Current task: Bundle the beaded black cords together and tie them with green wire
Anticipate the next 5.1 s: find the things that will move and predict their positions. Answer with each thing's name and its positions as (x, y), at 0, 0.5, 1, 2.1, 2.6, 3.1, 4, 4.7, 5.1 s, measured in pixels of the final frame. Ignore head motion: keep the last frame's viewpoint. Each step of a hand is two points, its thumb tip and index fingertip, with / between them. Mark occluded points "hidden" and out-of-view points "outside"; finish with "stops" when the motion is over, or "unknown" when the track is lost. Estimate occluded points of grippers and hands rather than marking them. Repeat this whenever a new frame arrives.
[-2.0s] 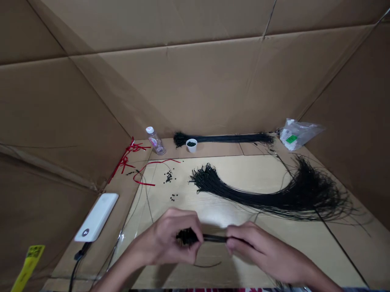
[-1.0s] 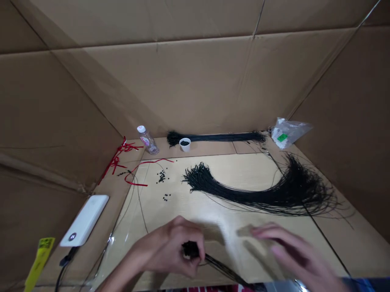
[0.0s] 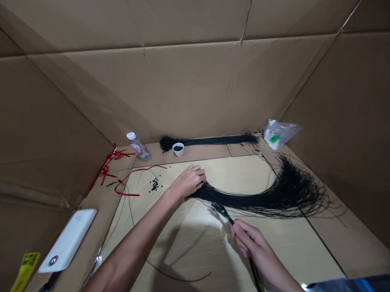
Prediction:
small bunch of beaded black cords: (251, 261) (262, 242) (238, 266) (243, 264) (230, 270) (203, 284) (191, 263) (213, 243) (217, 236)
left hand: (205, 183)/(205, 186) (202, 187)/(203, 190) (193, 221)/(195, 221) (193, 265)/(201, 267) (149, 266)/(140, 278) (144, 266)/(144, 280) (150, 254)/(157, 262) (173, 249)/(171, 250) (180, 237)/(179, 239)
right hand: (233, 223)/(234, 241) (245, 201)/(244, 217) (200, 215)/(206, 230) (214, 255)/(222, 274) unknown

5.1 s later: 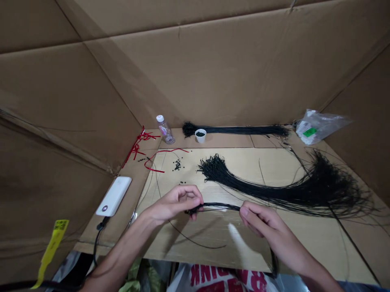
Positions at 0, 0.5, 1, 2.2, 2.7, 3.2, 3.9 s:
small bunch of beaded black cords: (238, 208) (241, 240) (233, 256) (270, 237) (284, 222) (267, 221) (265, 219)
left hand: (205, 202)/(202, 206) (167, 226)/(163, 228) (209, 246)/(214, 248) (230, 162)/(228, 165) (227, 171)/(227, 169) (221, 181)/(220, 179) (223, 183)/(224, 173)
right hand: (239, 206)/(248, 229) (318, 269)/(313, 270) unknown

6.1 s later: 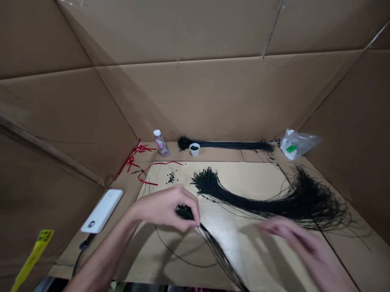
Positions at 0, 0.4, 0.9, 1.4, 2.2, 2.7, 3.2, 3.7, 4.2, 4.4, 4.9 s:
small bunch of beaded black cords: (219, 252) (211, 228) (213, 216) (213, 219) (210, 218) (211, 217) (212, 219) (210, 218) (210, 222) stops
left hand: (194, 229)/(202, 233) (193, 194)/(195, 193) (202, 176)/(199, 181) (204, 177)/(201, 183) (204, 181)/(198, 183) (203, 180)/(200, 181) (205, 186)/(201, 188) (208, 184)/(204, 188) (204, 185)/(200, 192) (205, 183)/(200, 186) (203, 183)/(199, 192)
right hand: (275, 230)/(263, 233) (194, 193)/(193, 212) (200, 182)/(201, 194) (208, 182)/(208, 197) (206, 188)/(205, 204) (208, 187)/(206, 203) (209, 194)/(202, 201) (205, 192)/(199, 206) (211, 194)/(207, 204) (210, 191)/(204, 204) (207, 191)/(202, 206)

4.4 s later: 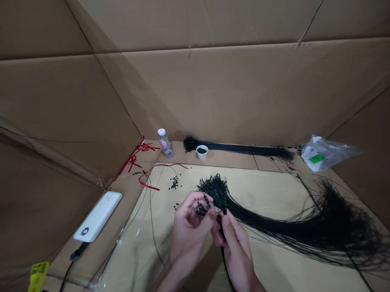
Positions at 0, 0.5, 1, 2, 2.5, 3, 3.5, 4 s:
small bunch of beaded black cords: (224, 258) (222, 262) (221, 267) (221, 266) (219, 270) (219, 270) (219, 268) (221, 262)
left hand: (220, 205)/(212, 204) (216, 204)/(211, 213) (215, 204)/(211, 202) (218, 203)/(211, 207) (214, 205)/(207, 202) (214, 204)/(209, 210) (215, 205)/(211, 208) (209, 205)/(205, 203)
right hand: (225, 214)/(215, 226) (221, 215)/(213, 229) (220, 216)/(213, 232) (220, 218)/(211, 236) (221, 219)/(210, 238) (222, 219)/(209, 231) (221, 221)/(207, 234) (216, 224)/(206, 233)

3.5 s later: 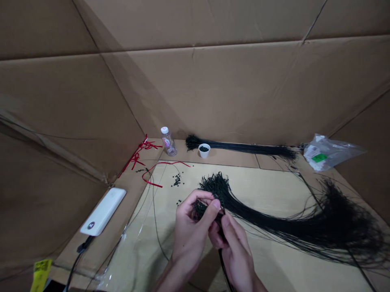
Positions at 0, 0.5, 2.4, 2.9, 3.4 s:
small bunch of beaded black cords: (222, 260) (224, 253) outside outside (220, 276)
left hand: (218, 200)/(214, 203) (212, 199)/(208, 198) (203, 269)/(196, 269) (207, 276)/(202, 271) (201, 248)/(198, 242)

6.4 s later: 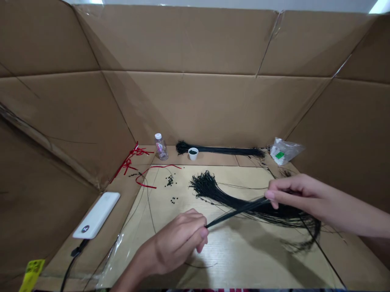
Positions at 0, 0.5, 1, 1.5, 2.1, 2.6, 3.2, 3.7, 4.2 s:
small bunch of beaded black cords: (247, 208) (233, 221) (226, 152) (217, 146) (212, 146) hidden hidden hidden hidden
left hand: (205, 228)/(199, 254) (175, 219)/(170, 230) (185, 147)/(180, 153) (185, 145)/(187, 141) (186, 147)/(185, 145) (196, 136)/(192, 138) (212, 161)/(207, 165) (222, 174)/(218, 178) (215, 185)/(211, 193)
right hand: (268, 195)/(284, 205) (299, 230)/(287, 221) (272, 159)/(275, 165) (248, 148)/(245, 149) (240, 152)/(240, 149) unknown

